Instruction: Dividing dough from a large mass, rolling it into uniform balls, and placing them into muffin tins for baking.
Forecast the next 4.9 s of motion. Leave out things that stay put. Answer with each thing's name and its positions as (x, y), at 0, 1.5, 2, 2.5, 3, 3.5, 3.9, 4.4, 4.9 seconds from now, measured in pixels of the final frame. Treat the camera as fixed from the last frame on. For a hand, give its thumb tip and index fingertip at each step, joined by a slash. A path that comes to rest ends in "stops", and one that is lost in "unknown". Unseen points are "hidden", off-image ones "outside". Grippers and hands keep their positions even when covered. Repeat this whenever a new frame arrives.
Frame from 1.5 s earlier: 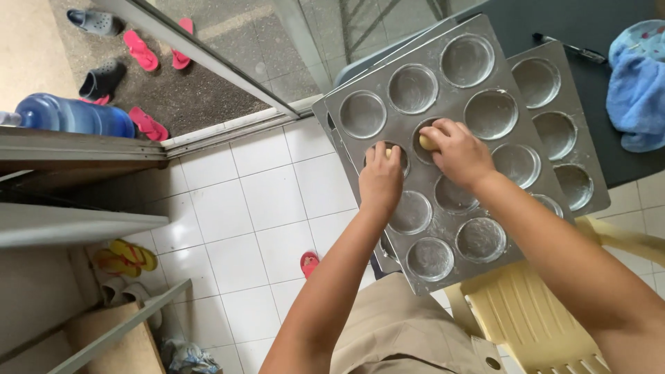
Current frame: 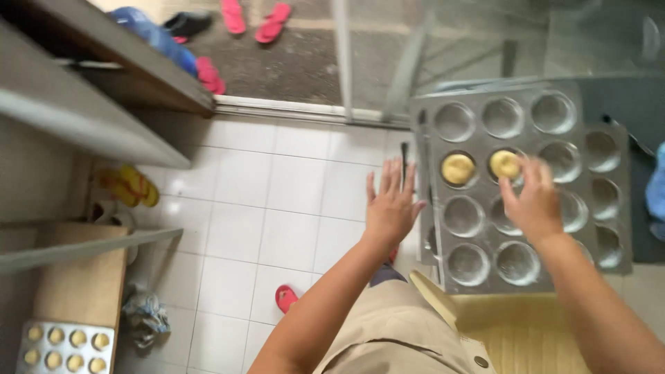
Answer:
left hand: (425, 204)/(412, 163) outside outside outside outside outside outside outside outside
right hand: (502, 179)/(516, 158) outside outside outside outside outside outside outside outside

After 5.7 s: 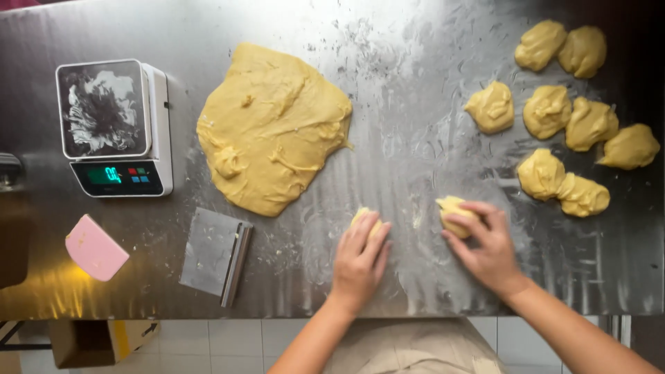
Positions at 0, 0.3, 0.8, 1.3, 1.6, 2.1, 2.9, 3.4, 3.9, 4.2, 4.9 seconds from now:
yellow dough ball: (367, 222) (365, 211) (370, 225) (357, 214) (372, 221) (359, 206) (360, 201) hidden hidden hidden (363, 189)
yellow dough ball: (456, 216) (446, 201) (460, 218) (473, 190) (454, 214) (473, 182) (466, 175) (451, 174) (446, 201) (448, 177) (471, 177)
left hand: (387, 237)/(380, 220) (399, 215)/(390, 201) (392, 246)/(391, 231) (375, 220)/(367, 203) (388, 236)/(387, 222) (380, 211)/(375, 196) (382, 207)/(375, 191) (404, 183)/(400, 169) (404, 217)/(402, 204) (398, 183)/(395, 166) (383, 194)/(380, 178)
right hand: (443, 230)/(454, 211) (428, 215)/(436, 200) (444, 231)/(459, 212) (457, 191)/(479, 176) (439, 223)/(452, 209) (457, 182)/(477, 167) (448, 172)/(466, 162) (427, 168)/(440, 157) (423, 220)/(427, 205) (425, 173)/(434, 162) (450, 171)/(463, 161)

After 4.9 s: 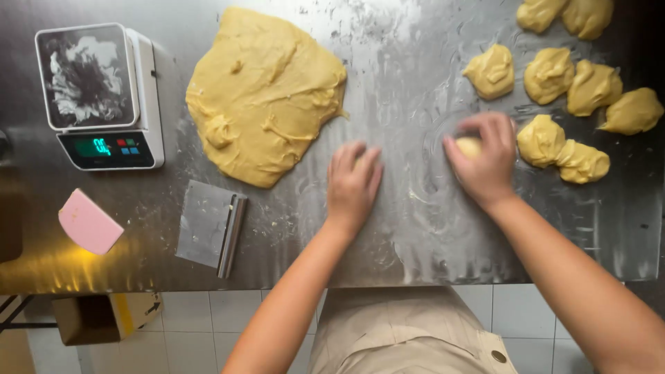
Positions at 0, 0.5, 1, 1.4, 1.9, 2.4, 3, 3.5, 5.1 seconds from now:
yellow dough ball: (359, 163) (370, 175) (382, 188) (377, 189) (371, 192) (376, 191) (382, 190) (377, 169) outside
yellow dough ball: (468, 148) (441, 149) (442, 177) (444, 187) (464, 178) (467, 144) (463, 183) (463, 146) outside
left hand: (379, 169)/(376, 152) (398, 153)/(392, 142) (400, 198)/(396, 181) (398, 194)/(393, 181) (386, 197)/(382, 182) (390, 171)/(381, 152) (393, 202)/(393, 189) (391, 170)/(381, 157) outside
right hand: (447, 145)/(461, 133) (418, 145)/(428, 134) (423, 186)/(432, 175) (424, 189)/(431, 177) (441, 183)/(457, 167) (435, 148)/(452, 130) (444, 195)/(451, 178) (441, 151)/(452, 140) outside

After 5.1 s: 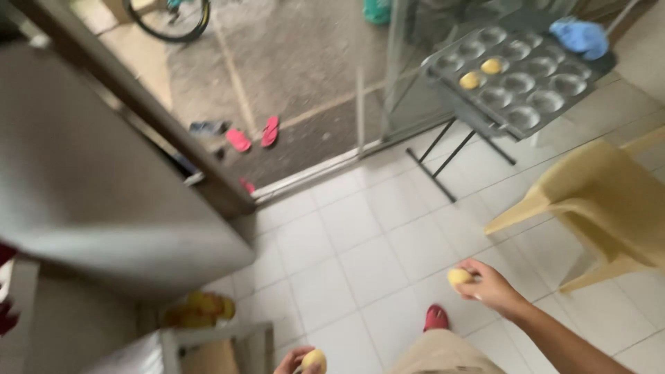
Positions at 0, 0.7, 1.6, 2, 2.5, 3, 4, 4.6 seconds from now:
yellow dough ball: (313, 362) (481, 118) (495, 86) (496, 78) (493, 88) (495, 74) hidden hidden
yellow dough ball: (460, 277) (546, 135) (515, 69) (516, 64) (517, 67) (516, 53) hidden hidden
left hand: (328, 343)/(323, 332) (490, 123)/(486, 115) (498, 93)/(498, 87) (520, 92)/(500, 77) (528, 103)/(497, 87) (510, 99)/(485, 77) outside outside
right hand: (455, 287)/(455, 273) (542, 144)/(548, 134) (518, 79)/(510, 68) (526, 83)/(518, 65) (525, 89)/(513, 72) (510, 71)/(503, 54) (271, 349)/(253, 355) outside

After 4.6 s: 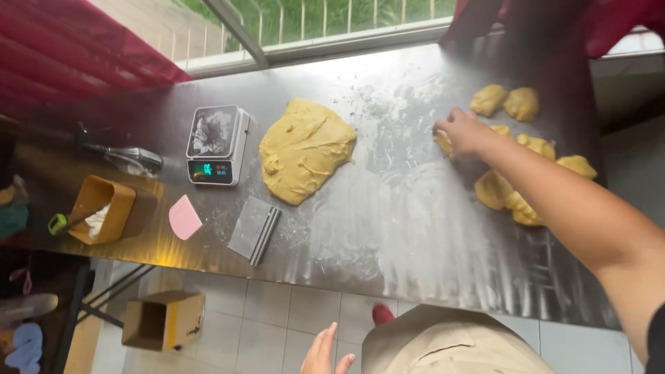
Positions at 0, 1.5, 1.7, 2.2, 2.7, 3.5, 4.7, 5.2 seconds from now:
yellow dough ball: (446, 140) (351, 207) (355, 189) (354, 178) (352, 169) (348, 178) (343, 196) (340, 193)
yellow dough ball: (488, 100) (432, 195) (426, 168) (418, 163) (420, 162) (425, 172) (422, 197) (428, 186)
left hand: (350, 355)/(332, 322) (368, 229)/(365, 217) (373, 211)/(371, 200) (383, 198)/(380, 180) (376, 187)/(371, 174) (371, 204)/(365, 188) (369, 217)/(365, 203) (366, 211)/(360, 197)
right hand: (452, 157)/(436, 131) (432, 204)/(438, 191) (422, 178)/(428, 164) (410, 174)/(411, 153) (410, 164)/(417, 155) (415, 175)/(423, 162) (413, 202)/(424, 186) (417, 190)/(428, 178)

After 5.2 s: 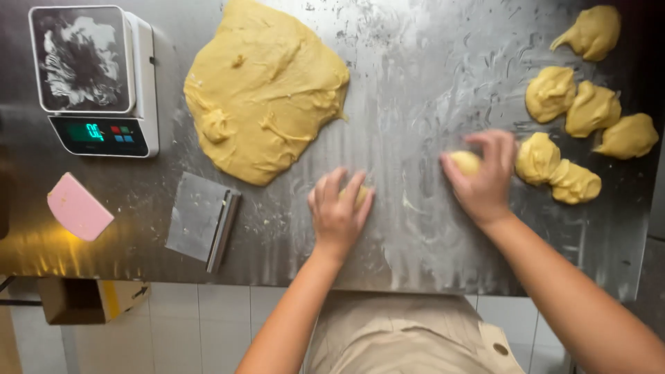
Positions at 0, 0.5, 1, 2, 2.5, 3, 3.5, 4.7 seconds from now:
yellow dough ball: (464, 163) (455, 157) (437, 184) (462, 185) (462, 144) (441, 162) (432, 193) (426, 179)
left hand: (373, 196)/(364, 177) (381, 176)/(371, 160) (393, 191)/(382, 177) (374, 196)/(368, 180) (386, 164)/(380, 147) (405, 162)/(396, 145) (397, 187)/(389, 174) (395, 184)/(385, 171)
right hand: (443, 166)/(465, 152) (431, 156)/(452, 143) (419, 186)/(431, 170) (443, 179)/(460, 164) (436, 147)/(454, 135) (423, 162)/(433, 148) (418, 185)/(427, 171) (411, 180)/(419, 166)

